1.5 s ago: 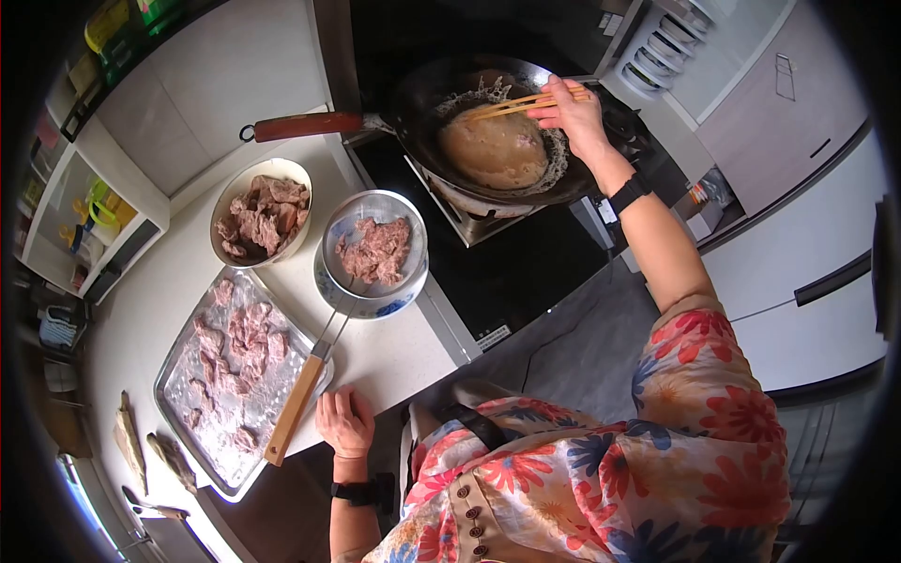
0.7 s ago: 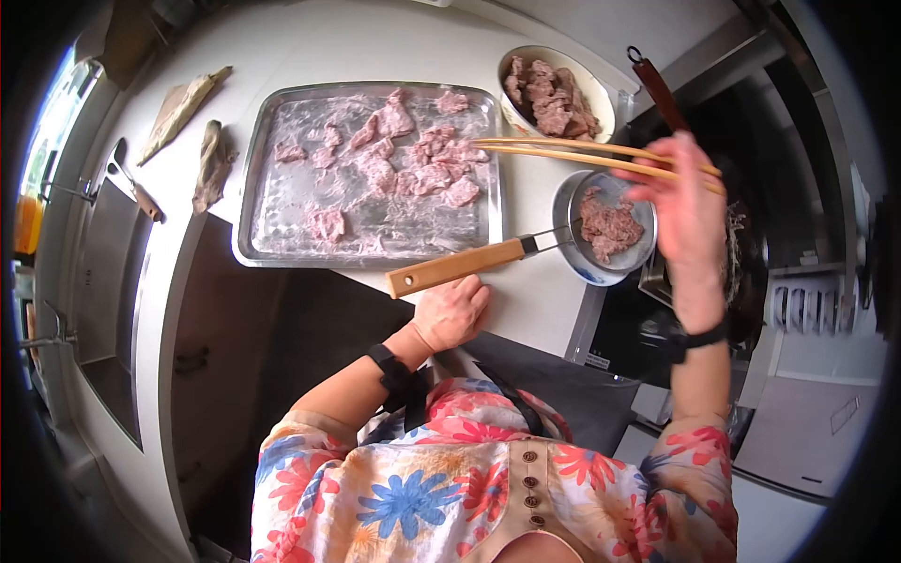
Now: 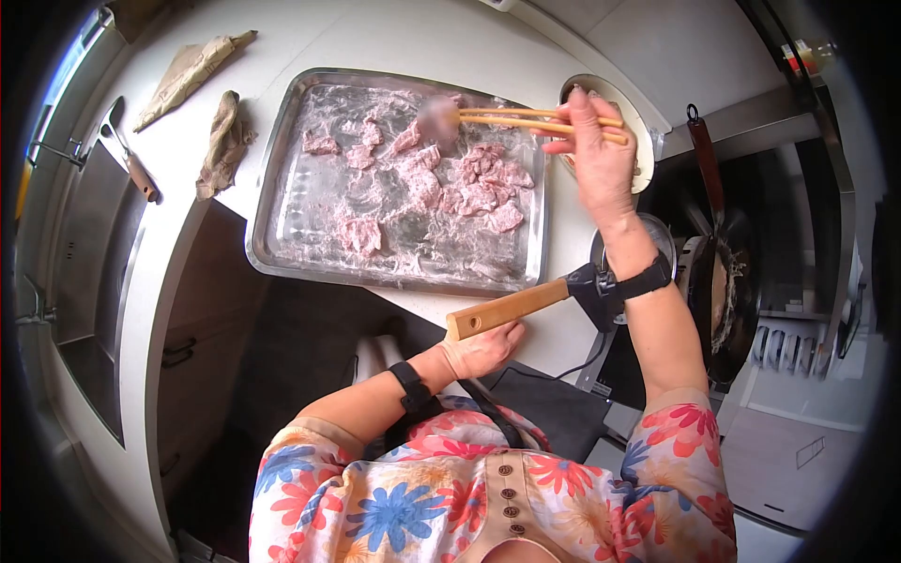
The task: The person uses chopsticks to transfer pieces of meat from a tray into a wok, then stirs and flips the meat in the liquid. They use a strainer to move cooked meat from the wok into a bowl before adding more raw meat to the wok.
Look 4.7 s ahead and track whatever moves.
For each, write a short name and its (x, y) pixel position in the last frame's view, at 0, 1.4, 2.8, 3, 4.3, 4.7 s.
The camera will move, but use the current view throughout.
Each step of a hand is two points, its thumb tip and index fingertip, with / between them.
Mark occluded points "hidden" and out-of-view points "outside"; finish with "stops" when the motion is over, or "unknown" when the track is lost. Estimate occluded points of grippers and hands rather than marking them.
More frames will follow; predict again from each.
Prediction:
pair of wooden chopsticks: (538, 121) (740, 354) (756, 364) (756, 364) (758, 349) (754, 345)
starch-coated slice of pink meat: (439, 122) (706, 325) (735, 336) (740, 338) (739, 349) (739, 349)
left hand: (510, 344)/(508, 338) (523, 326)/(526, 324) (539, 318)/(540, 312) stops
right hand: (576, 96)/(557, 112) (774, 366)/(764, 360) (776, 367)/(764, 363) (776, 367)/(764, 363) (774, 343)/(763, 341) (770, 340)/(758, 337)

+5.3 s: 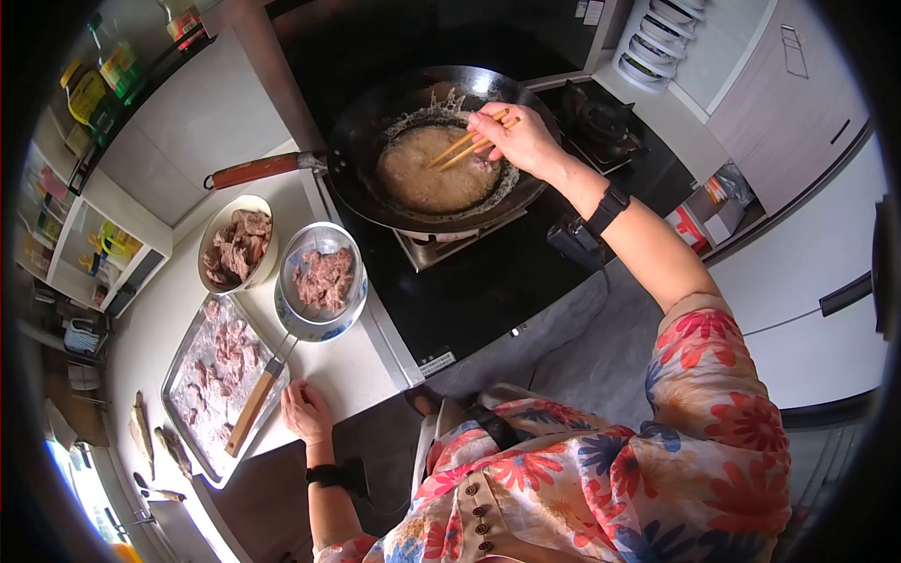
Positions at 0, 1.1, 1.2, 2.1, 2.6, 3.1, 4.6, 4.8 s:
pair of wooden chopsticks: (473, 142) (512, 120) (540, 127) (549, 206) (530, 237) (574, 202) (531, 201) (540, 198)
right hand: (474, 113)/(472, 127) (524, 77)/(520, 98) (549, 83)/(545, 102) (579, 183)/(569, 190) (553, 219)/(547, 223) (594, 185)/(585, 191) (533, 193)/(540, 194) (546, 191)/(553, 194)

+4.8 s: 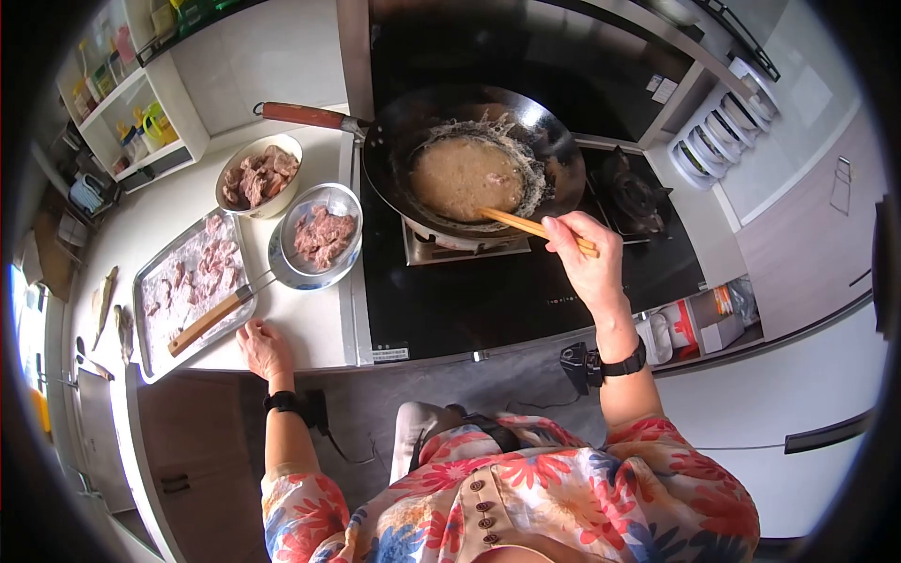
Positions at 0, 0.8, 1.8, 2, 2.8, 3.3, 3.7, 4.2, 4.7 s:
pair of wooden chopsticks: (539, 231) (559, 247) (559, 202) (546, 193) (541, 177) (556, 169) (559, 169) (547, 187) (502, 193)
right hand: (547, 225)/(553, 231) (575, 248)/(580, 258) (564, 192)/(571, 197) (545, 185)/(552, 190) (556, 164)/(548, 166) (574, 156)/(568, 159) (575, 159)/(569, 161) (564, 174)/(557, 176) (523, 177)/(515, 180)

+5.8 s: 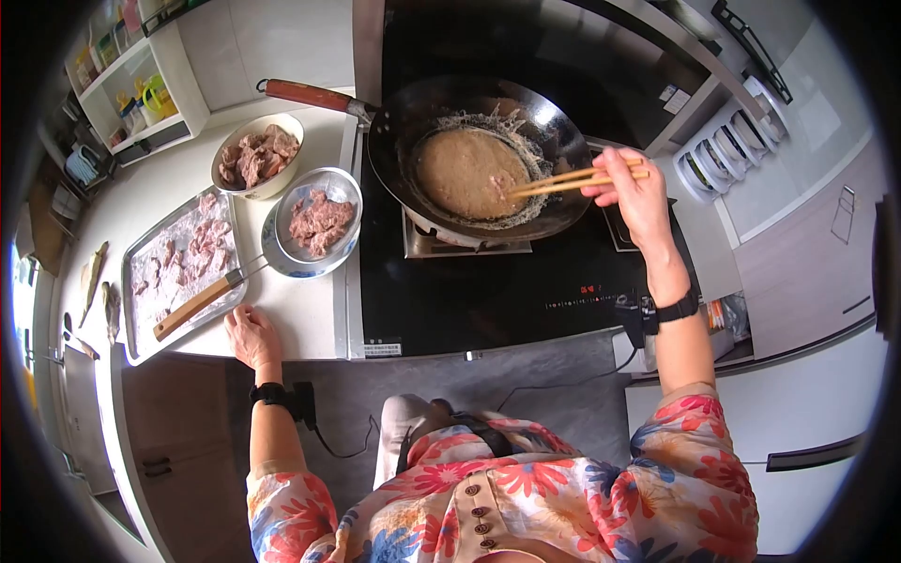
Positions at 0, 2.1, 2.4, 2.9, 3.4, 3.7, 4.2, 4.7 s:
pair of wooden chopsticks: (577, 179) (575, 189) (556, 185) (574, 175) (563, 173) (568, 171) (563, 177) (527, 204)
starch-coated slice of pink meat: (498, 182) (498, 182) (499, 178) (497, 170) (504, 169) (511, 169) (498, 167) (503, 172)
right hand: (606, 151)/(594, 161) (604, 179)/(595, 177) (576, 178)/(569, 175) (616, 165)/(603, 167) (579, 167)/(574, 167) (587, 164)/(582, 163) (590, 167)/(583, 167) (558, 196)/(545, 197)

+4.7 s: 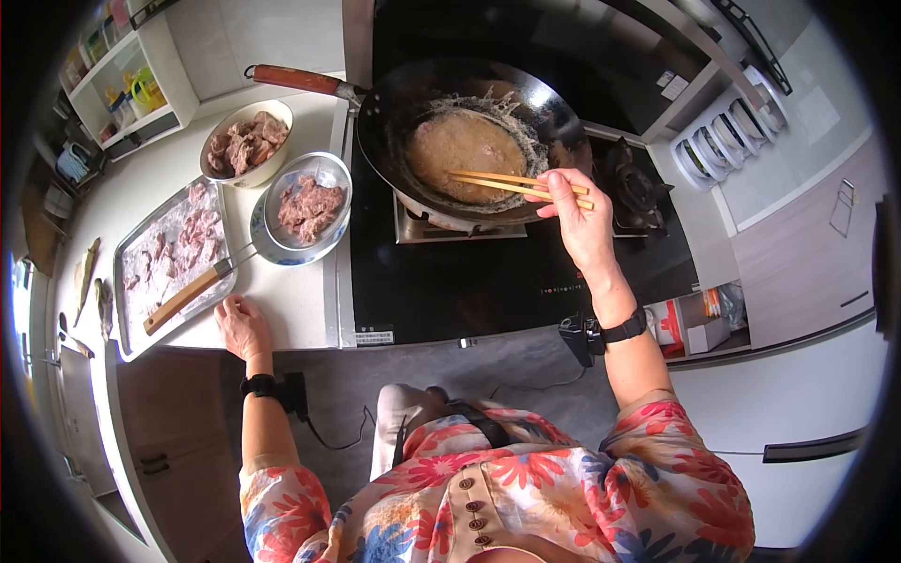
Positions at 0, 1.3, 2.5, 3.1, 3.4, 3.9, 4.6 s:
pair of wooden chopsticks: (521, 186) (558, 220) (546, 232) (551, 233) (549, 234) (547, 233) (557, 217)
right hand: (553, 177)/(540, 178) (590, 217)/(578, 215) (572, 238)/(565, 233) (579, 239)/(570, 234) (576, 242)/(570, 237) (574, 241)/(569, 235) (585, 218)/(578, 215)

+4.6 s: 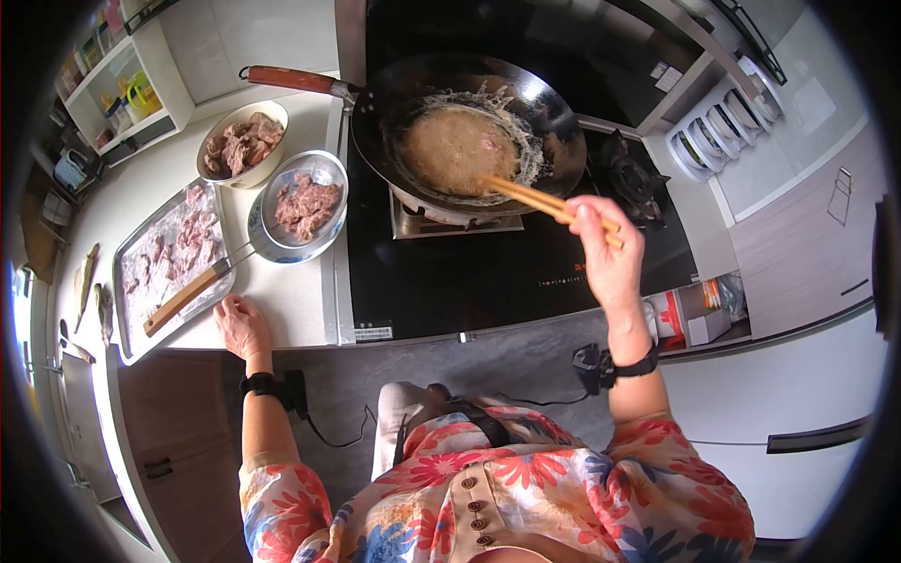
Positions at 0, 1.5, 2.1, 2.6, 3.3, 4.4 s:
pair of wooden chopsticks: (552, 207) (571, 132) (561, 137) (540, 157) (546, 140) (571, 159)
starch-coated slice of pink meat: (490, 144) (495, 127) (485, 130) (489, 128) (480, 127) (485, 160)
right hand: (580, 207)/(572, 204) (612, 111)/(605, 117) (601, 120)/(589, 121) (559, 149)/(553, 147) (589, 126)/(577, 130) (610, 142)/(600, 146)

